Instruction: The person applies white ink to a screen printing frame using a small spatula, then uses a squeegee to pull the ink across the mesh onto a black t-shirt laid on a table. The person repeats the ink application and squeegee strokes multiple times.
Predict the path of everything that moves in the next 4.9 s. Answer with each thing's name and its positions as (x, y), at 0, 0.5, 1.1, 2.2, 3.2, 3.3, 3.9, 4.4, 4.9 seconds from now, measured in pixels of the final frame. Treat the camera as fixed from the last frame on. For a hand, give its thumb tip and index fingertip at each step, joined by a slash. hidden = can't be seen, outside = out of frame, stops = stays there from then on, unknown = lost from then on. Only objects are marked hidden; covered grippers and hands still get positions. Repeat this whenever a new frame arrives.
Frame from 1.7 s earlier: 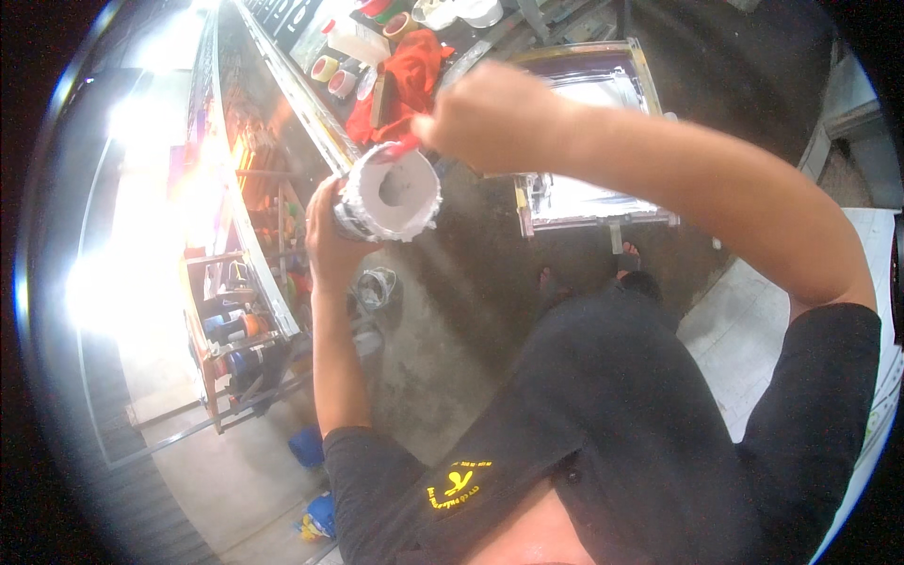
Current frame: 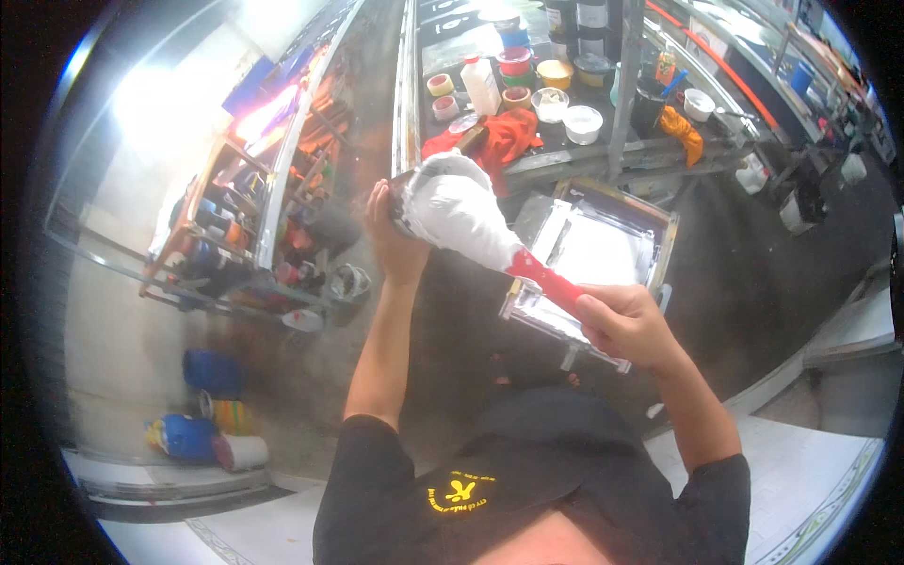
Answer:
black ink cup: (431, 198) (477, 233) (399, 359) (419, 325) (563, 278) (565, 267) (563, 225) (506, 180) (459, 277)
red-handled spatula: (517, 261) (617, 280) (574, 327) (610, 338) (614, 270) (614, 279) (592, 269) (617, 283) (619, 337)
left hand: (436, 215)/(385, 188) (499, 262)/(455, 233) (425, 363)/(402, 364) (446, 336)/(422, 330) (540, 276)/(558, 238) (549, 251)/(564, 225) (534, 196)/(559, 185) (528, 211)/(485, 174) (484, 302)/(452, 278)
right hand: (580, 300)/(558, 295) (644, 313)/(634, 306) (602, 337)/(599, 328) (635, 358)/(623, 343) (644, 306)/(635, 286) (631, 312)/(635, 305) (622, 309)/(598, 302) (661, 333)/(638, 320) (632, 351)/(634, 342)

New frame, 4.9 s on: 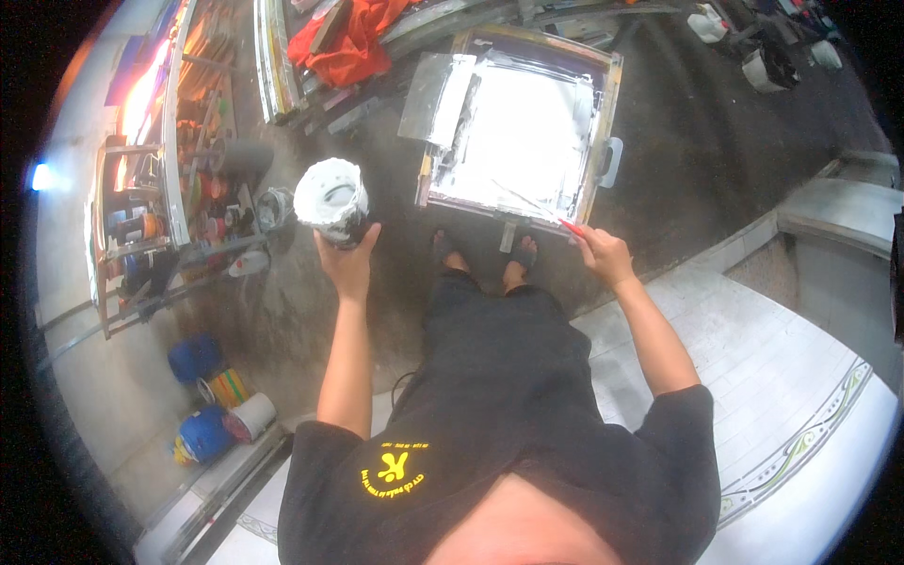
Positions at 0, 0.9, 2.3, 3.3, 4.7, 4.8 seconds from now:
black ink cup: (335, 205) (345, 227) (376, 178) (434, 181) (510, 128) (519, 131)
red-handled spatula: (559, 220) (561, 197) (591, 213) (588, 212) (620, 168) (603, 152)
left hand: (373, 225)/(329, 209) (382, 246)/(343, 233) (410, 218)/(371, 189) (432, 219)/(400, 170) (510, 177)/(480, 133) (515, 179)/(489, 133)
right hand: (579, 237)/(579, 225) (603, 220)/(590, 204) (618, 257)/(613, 234) (620, 253)/(616, 240) (656, 235)/(630, 222) (629, 221)/(602, 214)

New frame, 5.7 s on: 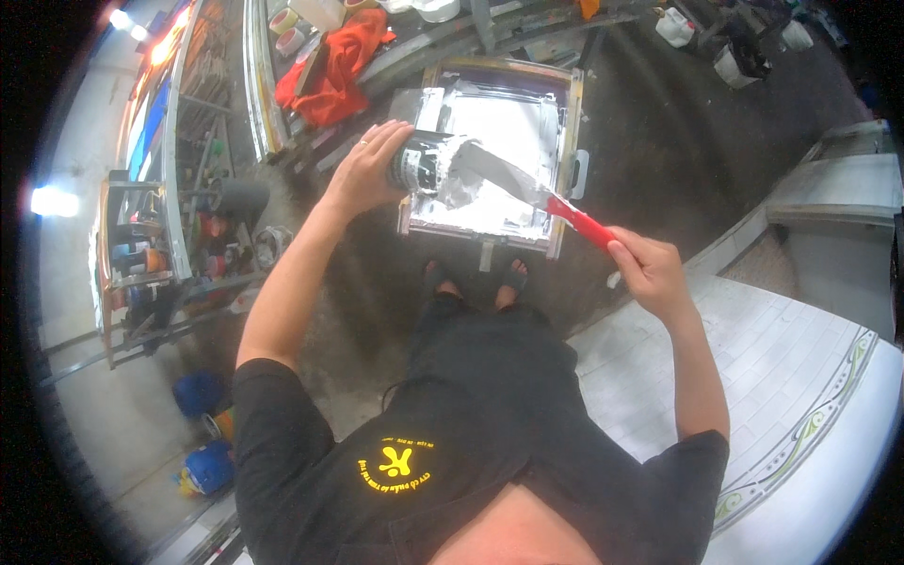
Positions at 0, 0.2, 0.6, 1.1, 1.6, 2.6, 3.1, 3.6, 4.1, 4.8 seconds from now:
black ink cup: (432, 165) (439, 174) (422, 161) (352, 214) (366, 241) (266, 161) (242, 72) (260, 57) (268, 51) (268, 51)
red-handled spatula: (549, 203) (531, 205) (532, 255) (546, 241) (562, 237) (207, 153) (239, 61) (257, 45) (248, 38) (248, 38)
screen printing frame: (494, 155) (494, 155) (494, 155) (494, 155) (494, 155) (494, 155) (494, 155) (494, 155) (494, 155) (520, 158)
flat gray squeegee: (415, 109) (415, 109) (415, 109) (415, 109) (415, 109) (415, 109) (415, 109) (415, 109) (415, 109) (466, 114)
left hand: (407, 187)/(410, 126) (402, 190)/(417, 126) (388, 180)/(393, 119) (380, 246)/(345, 222) (388, 270)/(346, 245) (284, 187)/(267, 149) (262, 77)/(250, 76) (278, 63)/(264, 64) (336, 128)/(343, 128) (412, 143)/(433, 164)
right hand: (613, 243)/(605, 228) (591, 243)/(586, 226) (568, 262)/(545, 281) (571, 270)/(572, 255) (597, 274)/(591, 266) (185, 136)/(181, 106) (129, 147)/(105, 179) (147, 129)/(115, 167) (311, 92)/(268, 141) (614, 162)/(608, 183)

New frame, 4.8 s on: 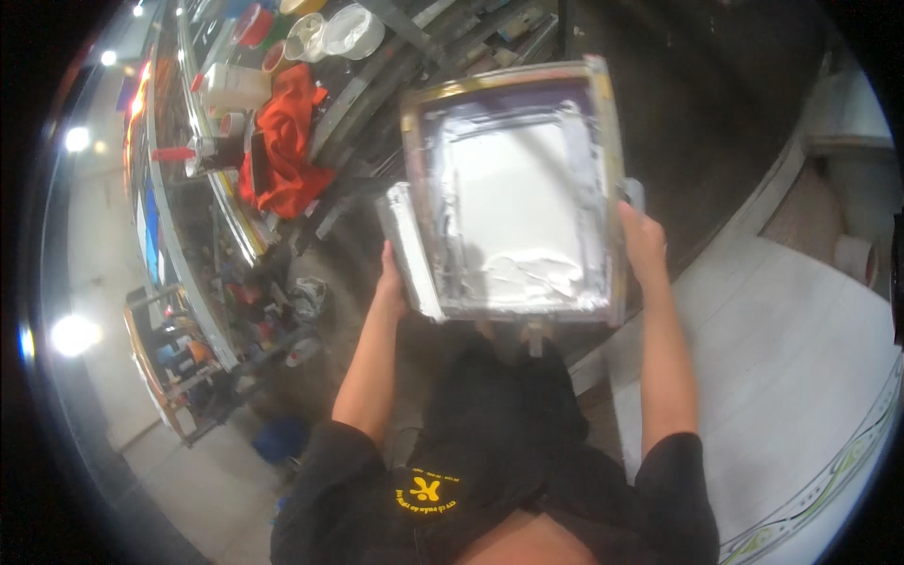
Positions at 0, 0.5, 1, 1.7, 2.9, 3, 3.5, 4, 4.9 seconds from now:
screen printing frame: (516, 198) (793, 241) (835, 92) hidden hidden hidden hidden hidden hidden
flat gray squeegee: (410, 251) (705, 207) (753, 25) hidden hidden hidden hidden hidden hidden
left hand: (383, 240)/(418, 243) (654, 182)/(682, 214) outside/(750, 13) unknown
right hand: (624, 203)/(622, 220) (873, 355)/(855, 340) unknown

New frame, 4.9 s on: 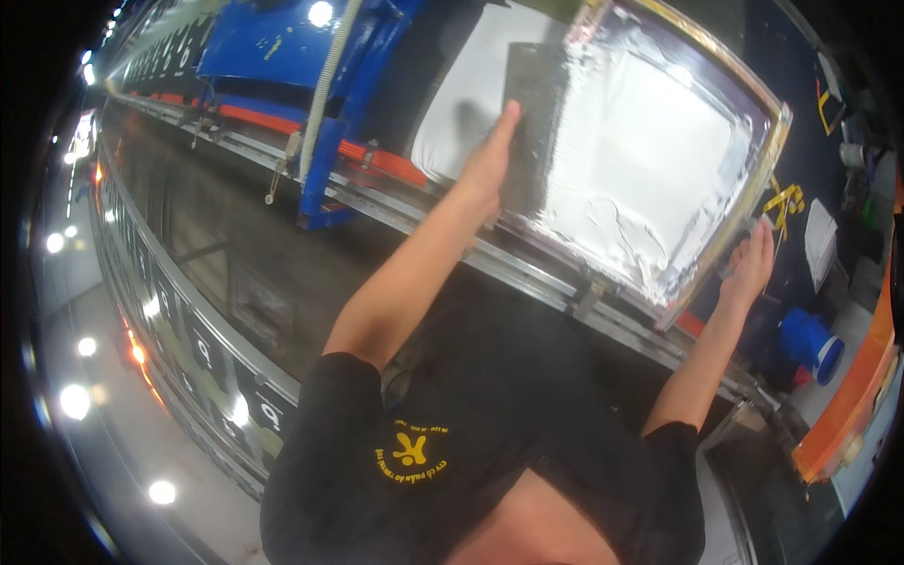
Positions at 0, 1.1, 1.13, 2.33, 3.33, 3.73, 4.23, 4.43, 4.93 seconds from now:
screen printing frame: (650, 155) outside stops
flat gray squeegee: (537, 130) outside outside outside outside outside outside outside outside
left hand: (508, 108)/(517, 126) outside outside outside outside outside outside/(228, 9) (236, 2)/(228, 13) outside
right hand: (758, 227)/(757, 219) outside outside outside outside outside outside outside outside

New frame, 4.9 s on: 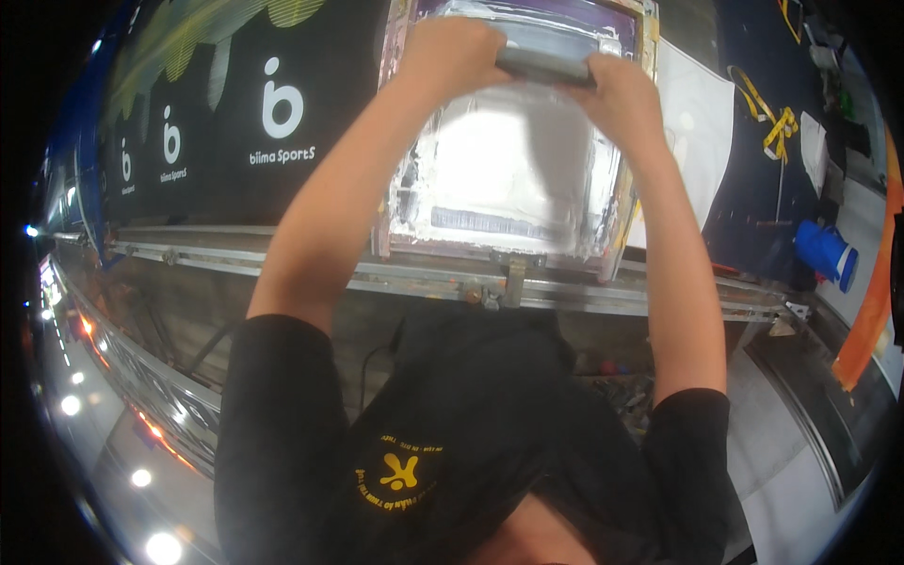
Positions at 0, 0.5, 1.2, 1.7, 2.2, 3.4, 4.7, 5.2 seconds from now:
screen printing frame: (511, 134) (511, 134) (511, 134) (511, 134) (511, 134) (514, 141) (273, 123) (270, 123)
flat gray squeegee: (540, 61) (521, 262) outside (538, 155) (548, 235) (505, 272) (222, 54) (233, 34)
left hand: (517, 75)/(483, 49) (471, 281)/(485, 257) (525, 13)/outside (511, 159)/(486, 138) (520, 250)/(492, 223) (449, 267)/(470, 253) (209, 75)/(205, 63) (221, 51)/(218, 39)
right hand: (560, 85)/(591, 79) (569, 288)/(566, 270) (573, 16)/(597, 2) (568, 168)/(593, 162) (566, 253)/(601, 241) (677, 146)/(672, 138) (306, 99)/(328, 91) (239, 36)/(254, 14)

